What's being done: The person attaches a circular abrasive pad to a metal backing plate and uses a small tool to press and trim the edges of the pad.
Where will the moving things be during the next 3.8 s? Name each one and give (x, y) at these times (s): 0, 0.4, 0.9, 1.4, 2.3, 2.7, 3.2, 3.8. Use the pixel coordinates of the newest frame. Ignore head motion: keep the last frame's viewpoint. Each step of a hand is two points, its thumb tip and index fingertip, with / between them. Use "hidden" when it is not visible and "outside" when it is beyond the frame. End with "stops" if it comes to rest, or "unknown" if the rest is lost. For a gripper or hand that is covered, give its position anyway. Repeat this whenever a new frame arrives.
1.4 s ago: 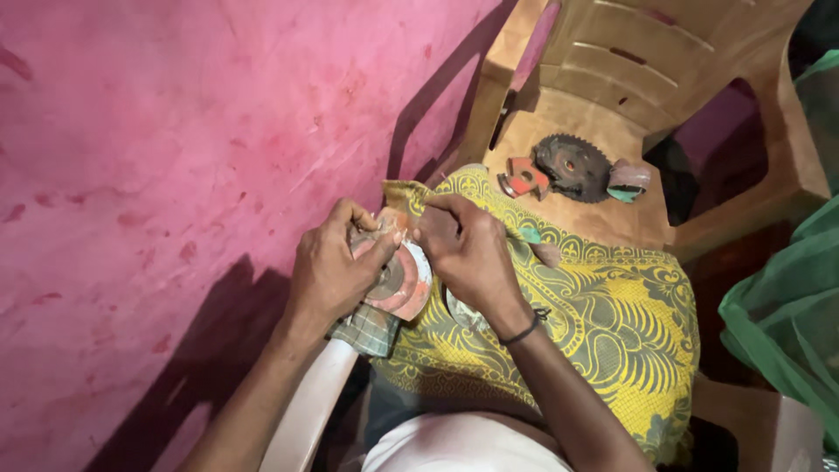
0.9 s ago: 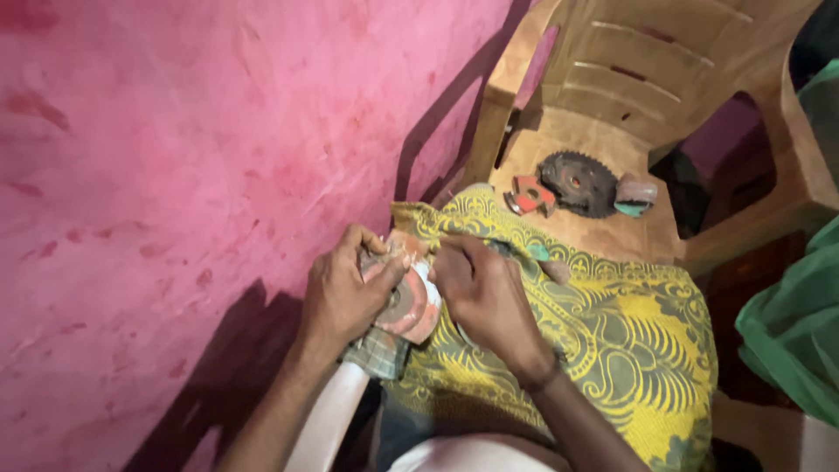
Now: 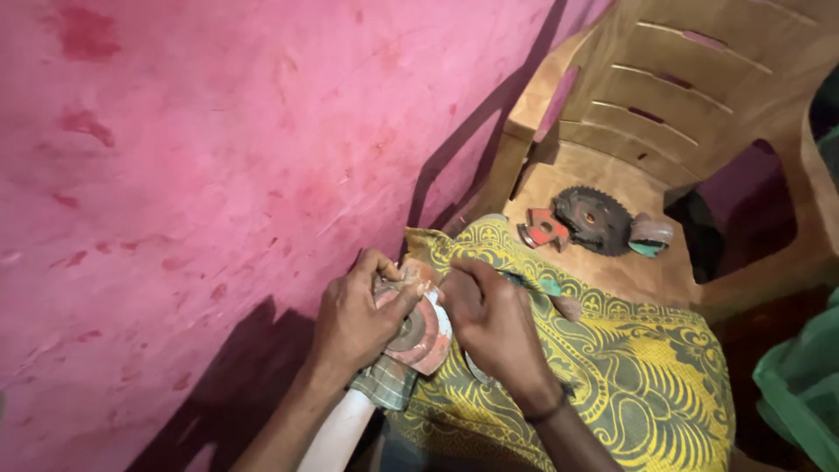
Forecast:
small brown sandpaper piece: (460, 292) (456, 284) (455, 281) (465, 298) (454, 279) (468, 274) (503, 294) (493, 296)
right hand: (447, 293)/(457, 265) (447, 288)/(454, 262) (443, 283)/(452, 257) (450, 282)/(455, 255) (443, 282)/(451, 258) (447, 269)/(458, 242) (493, 283)/(489, 268) (484, 288)/(481, 273)

